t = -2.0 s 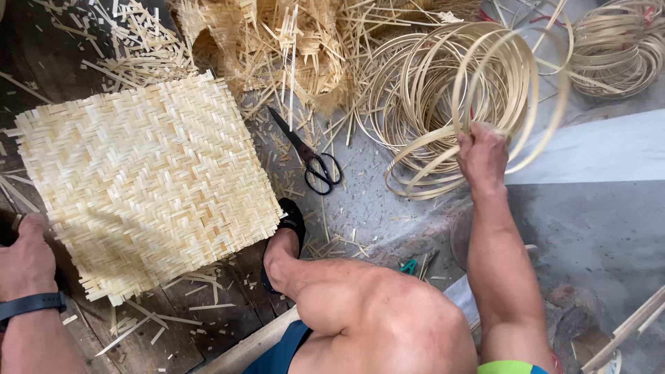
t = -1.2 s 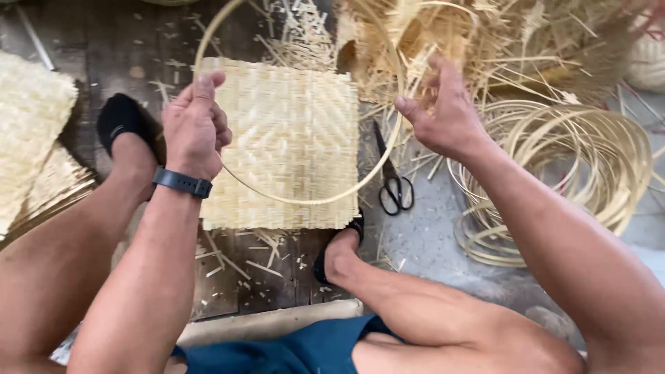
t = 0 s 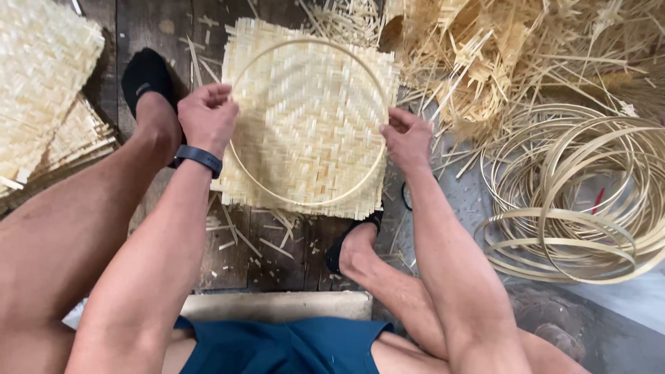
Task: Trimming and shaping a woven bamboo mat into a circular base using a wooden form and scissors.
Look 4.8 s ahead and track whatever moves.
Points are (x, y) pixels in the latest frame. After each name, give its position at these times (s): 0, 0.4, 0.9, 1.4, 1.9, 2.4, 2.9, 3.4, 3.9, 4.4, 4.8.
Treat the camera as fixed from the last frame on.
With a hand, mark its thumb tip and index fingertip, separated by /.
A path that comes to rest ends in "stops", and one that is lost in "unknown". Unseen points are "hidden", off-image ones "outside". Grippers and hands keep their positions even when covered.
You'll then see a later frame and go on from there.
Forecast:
bamboo hoop: (309, 122) (310, 126) (310, 127) (315, 129) (319, 127) (336, 133) (340, 124) (328, 122) (321, 133) (328, 136) (340, 169)
woven bamboo mat: (306, 119) (306, 119) (306, 119) (306, 119) (306, 119) (326, 123) (334, 120) (325, 124) (320, 132) (329, 134) (341, 166)
left hand: (236, 96)/(227, 86) (237, 120)/(227, 110) (238, 122)/(233, 117) (244, 126)/(239, 121) (245, 124)/(242, 119) (335, 62)/(337, 36) (344, 58)/(348, 49) (337, 50)/(321, 64) (281, 61)/(273, 65) (265, 69)/(252, 68) (218, 115)/(213, 115)
right hand: (383, 125)/(386, 111) (381, 125)/(383, 118) (381, 119)/(386, 119) (385, 123)/(390, 122) (392, 121)/(396, 121) (289, 199)/(297, 158) (348, 64)/(363, 42) (371, 51)/(372, 61) (384, 78)/(376, 93) (420, 97)/(420, 102) (508, 173)/(515, 185)

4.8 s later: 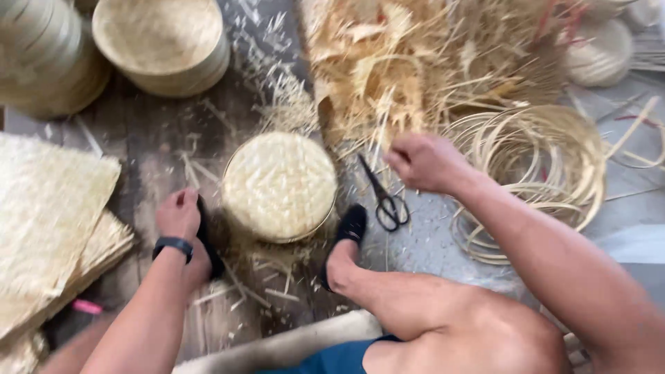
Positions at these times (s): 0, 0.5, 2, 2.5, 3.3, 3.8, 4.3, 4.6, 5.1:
bamboo hoop: (279, 188) (273, 215) (274, 189) (278, 195) (271, 194) (274, 197) (274, 198) (275, 199) (275, 194)
woven bamboo mat: (279, 186) (273, 214) (276, 188) (279, 194) (271, 196) (274, 196) (272, 198) (274, 199) (272, 193)
black scissors: (382, 195) (382, 195) (348, 189) (330, 176) (346, 179) (346, 174) (349, 176) (318, 167) (314, 160)
left hand: (191, 189)/(188, 192) (193, 206)/(208, 208) (310, 210)/(297, 176) (305, 220)/(302, 181) (299, 232)/(297, 194) (305, 231)/(287, 195) (286, 249)/(289, 208) (283, 254)/(288, 210) (308, 214)/(274, 177)
right hand: (389, 154)/(402, 161) (334, 192)/(320, 201) (356, 210)/(371, 203) (346, 188)/(358, 182) (359, 190)/(366, 184) (363, 184)/(368, 181) (363, 184)/(369, 182) (341, 187)/(348, 177) (328, 178)/(340, 165)

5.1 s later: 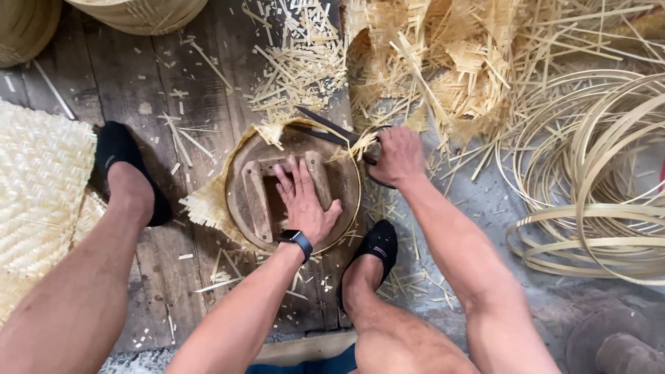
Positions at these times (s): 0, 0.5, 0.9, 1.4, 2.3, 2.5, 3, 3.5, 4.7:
bamboo hoop: (293, 188) (291, 192) (290, 195) (290, 195) (293, 195) (295, 197) (292, 201) (295, 204) (299, 195)
woven bamboo mat: (289, 188) (287, 190) (287, 193) (289, 191) (293, 193) (295, 197) (292, 201) (295, 204) hidden
round wooden form: (293, 189) (291, 193) (290, 195) (290, 195) (293, 195) (294, 197) (292, 201) (295, 204) (300, 197)
black scissors: (348, 138) (350, 142) (356, 148) (356, 150) (391, 159) (342, 147) (339, 146) (345, 148) (403, 145)
left hand: (338, 203)/(296, 158) (326, 227)/(311, 171) (310, 238)/(321, 184) (340, 199)/(297, 173) (317, 238)/(312, 187) (317, 240)/(313, 189) (293, 250)/(314, 206) (283, 242)/(315, 220) (359, 146)/(345, 145)
right hand: (368, 157)/(385, 141) (387, 153)/(390, 142) (392, 156)/(398, 154) (403, 160)/(404, 159) (407, 158)/(413, 154) (370, 152)/(387, 143) (380, 157)/(383, 144) (383, 161)/(393, 158) (369, 196)/(376, 188)

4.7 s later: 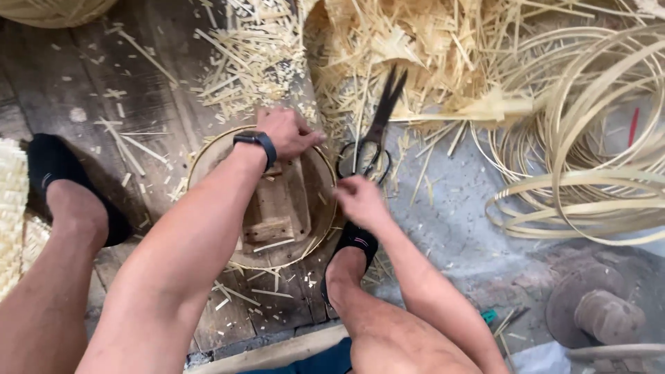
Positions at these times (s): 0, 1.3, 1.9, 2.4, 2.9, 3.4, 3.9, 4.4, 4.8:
bamboo hoop: (264, 197) (261, 205) (267, 177) (270, 175) (243, 161) (147, 129) (221, 162) (228, 171) (264, 118)
woven bamboo mat: hidden hidden hidden hidden (231, 151) (147, 129) (221, 162) (228, 171) (264, 118)
round wooden form: (266, 199) (264, 201) (273, 170) (276, 167) (274, 154) (354, 201) (315, 188) (284, 189) (284, 189)
left hand: (322, 139)/(307, 138) (208, 161)/(203, 154) (213, 214)/(208, 218) (254, 242)/(247, 238) (217, 233)/(193, 200) (28, 153)/(58, 147) (108, 138)/(127, 145) (317, 225)/(295, 180) (242, 207)/(262, 194)
right hand: (339, 189)/(346, 180) (325, 215)/(331, 207) (337, 195)/(342, 183) (334, 206)/(340, 205) (278, 164)/(265, 137) (338, 193)/(321, 178) (351, 214)/(337, 201) (341, 232)/(338, 207) (348, 228)/(344, 222)

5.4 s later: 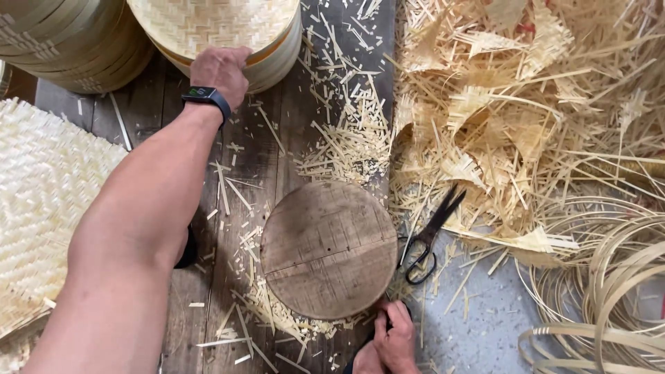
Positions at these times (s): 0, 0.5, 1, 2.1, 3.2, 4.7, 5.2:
bamboo hoop: (213, 10) (221, 43) (221, 43) hidden hidden hidden hidden
woven bamboo mat: (213, 10) (221, 43) (221, 43) hidden hidden hidden hidden
woven bamboo mat: (42, 203) (42, 203) (3, 206) (323, 254) (330, 255) stops
bamboo hoop: hidden hidden hidden hidden hidden (365, 237) (332, 249)
left hand: (231, 63)/(248, 49) (235, 82)/(215, 37) (113, 224)/(92, 229) (260, 247)/(214, 222) (270, 255)/(256, 250) (267, 205)/(282, 193) (256, 212)/(265, 213)
right hand: (381, 311)/(378, 305) (384, 313)/(380, 306) (386, 315)/(383, 307) (399, 277)/(403, 274) (337, 303)/(338, 269) (487, 256)/(525, 202) (419, 238)/(410, 234)

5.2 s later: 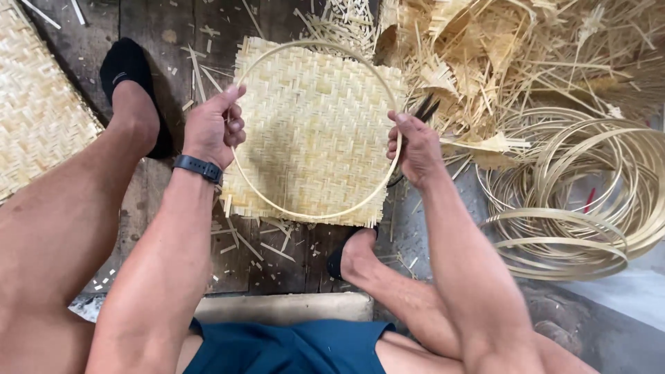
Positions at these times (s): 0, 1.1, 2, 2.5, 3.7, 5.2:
woven bamboo mat: (312, 133) (312, 133) (312, 133) (324, 110) (324, 128) (324, 135)
left hand: (234, 85)/(242, 90) (243, 123)/(236, 105) (243, 123)/(239, 117) (328, 60)/(327, 38) (330, 59)/(319, 76) (282, 83)/(274, 66)
right hand: (397, 116)/(387, 118) (382, 137)/(388, 132) (380, 138)/(384, 136) (277, 204)/(288, 160) (348, 69)/(352, 85) (270, 193)/(268, 158)

